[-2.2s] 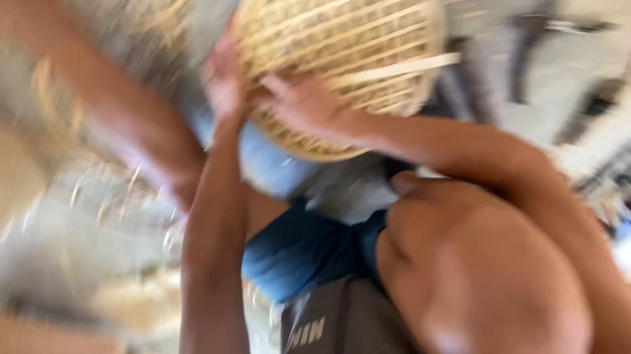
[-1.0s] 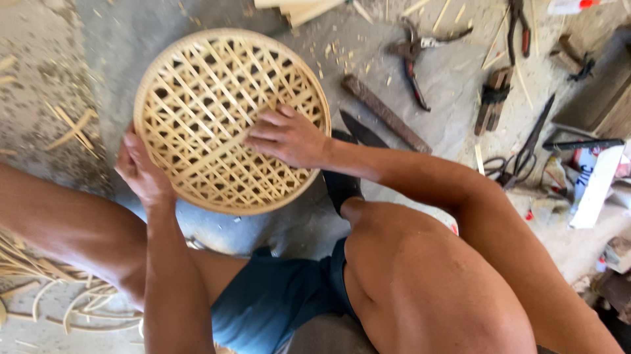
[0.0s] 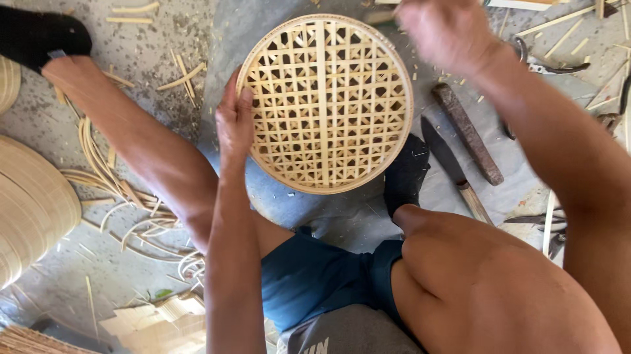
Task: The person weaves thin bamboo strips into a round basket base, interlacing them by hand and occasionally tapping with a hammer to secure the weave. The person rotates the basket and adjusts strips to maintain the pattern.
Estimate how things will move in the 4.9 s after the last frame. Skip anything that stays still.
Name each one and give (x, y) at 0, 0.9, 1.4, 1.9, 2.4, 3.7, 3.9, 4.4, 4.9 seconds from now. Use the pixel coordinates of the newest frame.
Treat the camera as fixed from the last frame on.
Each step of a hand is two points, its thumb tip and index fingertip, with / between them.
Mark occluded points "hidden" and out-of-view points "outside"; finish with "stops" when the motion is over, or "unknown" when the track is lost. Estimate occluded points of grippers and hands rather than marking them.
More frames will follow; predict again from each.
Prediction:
round woven bamboo basket: (324, 103) (352, 87) (338, 108) (338, 108) (338, 108) (333, 96) (351, 90) (367, 81) (358, 91)
flat bamboo strip: hidden (357, 108) (353, 131) (356, 122) (363, 122) (325, 125) (378, 106) (379, 99) (362, 113)
pruning shears with red and black handles: (527, 67) (527, 67) (527, 67) (560, 95) (453, 132) (545, 73) stops
left hand: (250, 95)/(240, 78) (239, 61)/(250, 78) (313, 108)/(299, 90) (432, 100)/(421, 92) (435, 108)/(427, 99) (260, 146)/(258, 130) (238, 122)/(235, 102) (263, 58)/(273, 68) (266, 73)/(279, 64)

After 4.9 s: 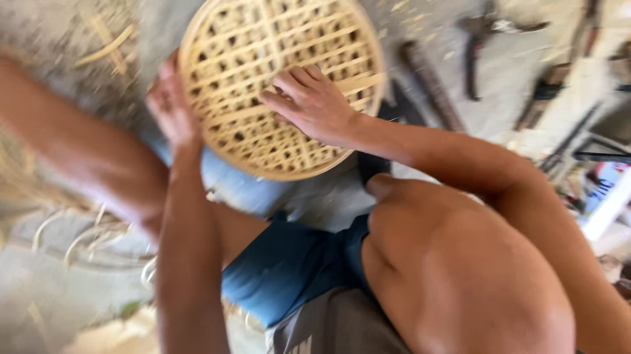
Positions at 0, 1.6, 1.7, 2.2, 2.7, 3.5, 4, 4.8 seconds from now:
round woven bamboo basket: (282, 79) hidden hidden outside outside hidden hidden hidden
round woven bamboo basket: hidden hidden hidden hidden outside (229, 61) (229, 50) (233, 51)
flat bamboo strip: hidden hidden hidden hidden hidden outside outside (350, 26)
left hand: (167, 73)/(184, 57) outside unknown
right hand: (276, 117)/(261, 96) (336, 7)/outside (331, 6)/outside outside unknown

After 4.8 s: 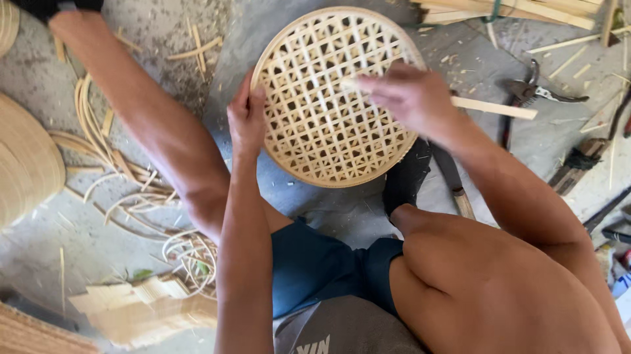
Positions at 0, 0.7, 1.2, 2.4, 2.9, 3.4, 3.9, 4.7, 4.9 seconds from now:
round woven bamboo basket: (338, 96) (345, 81) (380, 105) (380, 105) (366, 79) (354, 85) (373, 90) (365, 88) (375, 93)
flat bamboo strip: (449, 101) (357, 93) (385, 124) (376, 118) (344, 92) (366, 138) (387, 111) (382, 106) (373, 118)
pruning shears with red and black handles: (525, 93) (525, 93) (525, 93) (477, 117) (564, 78) stops
left hand: (261, 86)/(257, 69) (241, 62)/(260, 66) (367, 113)/(363, 96) (445, 66)/(452, 55) (287, 45)/(285, 26) (271, 134)/(270, 118) (265, 66)/(270, 44) (278, 50)/(281, 42) (295, 61)/(305, 47)
right hand: (374, 94)/(356, 81) (290, 115)/(270, 112) (500, 100)/(526, 74) (474, 121)/(484, 129) (492, 92)/(506, 73) (295, 163)/(274, 161) (318, 117)/(293, 111) (317, 104)/(305, 90) (368, 127)/(372, 111)

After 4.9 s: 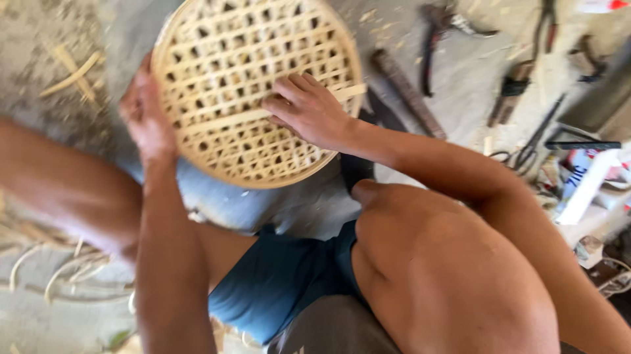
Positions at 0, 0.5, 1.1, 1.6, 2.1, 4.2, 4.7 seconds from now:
round woven bamboo basket: (256, 84) (251, 79) (256, 84) (256, 100) (217, 68) stops
flat bamboo strip: (264, 112) (263, 112) (260, 109) (220, 76) stops
flat bamboo strip: hidden hidden hidden hidden hidden outside (180, 84)
left hand: (141, 76)/(154, 52) (134, 72)/(151, 48) (130, 79)/(142, 56) (150, 92)/(146, 75) (173, 176)/(145, 167) (300, 130)/(308, 108) (249, 118)/(260, 109)
right hand: (264, 122)/(261, 104) (275, 122)/(276, 107) (292, 125)/(272, 114) (339, 68)/(337, 53) outside (410, 115)/(402, 117) (334, 118)/(319, 122)

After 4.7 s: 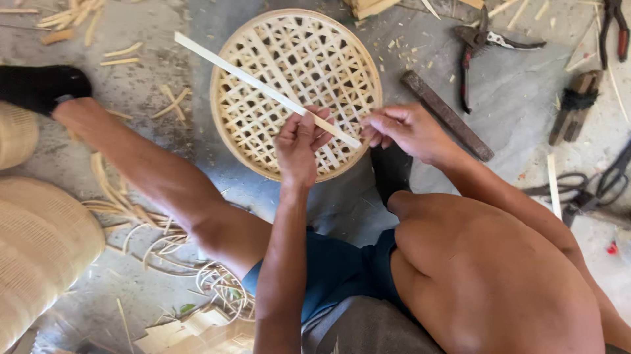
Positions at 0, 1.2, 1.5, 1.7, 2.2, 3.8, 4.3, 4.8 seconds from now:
flat bamboo strip: (268, 90) (307, 122) (315, 122) (341, 103) (334, 88) (329, 72) (318, 76) (318, 85)
pruning shears with red and black handles: (478, 39) (478, 39) (478, 39) (478, 39) (478, 39) (478, 39) (498, 26) (416, 79)
left hand: (311, 118)/(320, 114) (241, 146)/(244, 136) (249, 149)/(254, 149) (281, 157)/(287, 157) (289, 154)/(292, 156) (304, 63)/(300, 53) (381, 50)/(372, 39) (380, 50)/(369, 49)
right hand: (379, 124)/(366, 128) (403, 91)/(399, 81) (404, 81)/(400, 73) (406, 44)/(401, 39) (351, 87)/(351, 81) (446, 37)/(458, 11) (492, 53)/(514, 14) (415, 101)/(415, 80)

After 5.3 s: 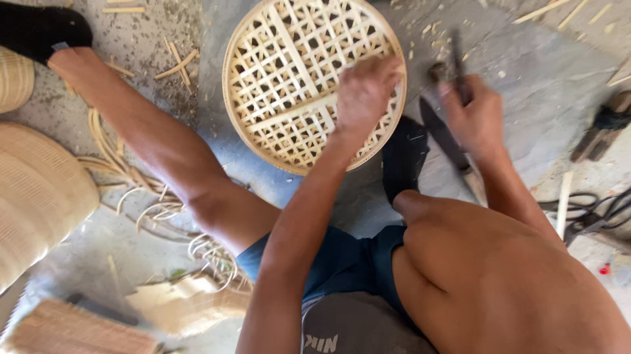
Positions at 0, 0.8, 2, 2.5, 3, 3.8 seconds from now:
round woven bamboo basket: (314, 84) (289, 77) (297, 82) (297, 82) (294, 75) outside
flat bamboo strip: (320, 101) (311, 91) (310, 100) (301, 100) (291, 92) hidden
pruning shears with red and black handles: (460, 81) (495, 53) (495, 53) (495, 53) (495, 53) hidden
left hand: (408, 68)/(403, 63) (170, 85)/(183, 65) (230, 123)/(235, 118) (225, 117)/(224, 110) (203, 118)/(216, 105) outside
right hand: (437, 91)/(450, 91) (264, 123)/(225, 125) (316, 114)/(317, 99) (315, 107)/(299, 91) (376, 69)/(385, 29) (326, 97)/(317, 87)

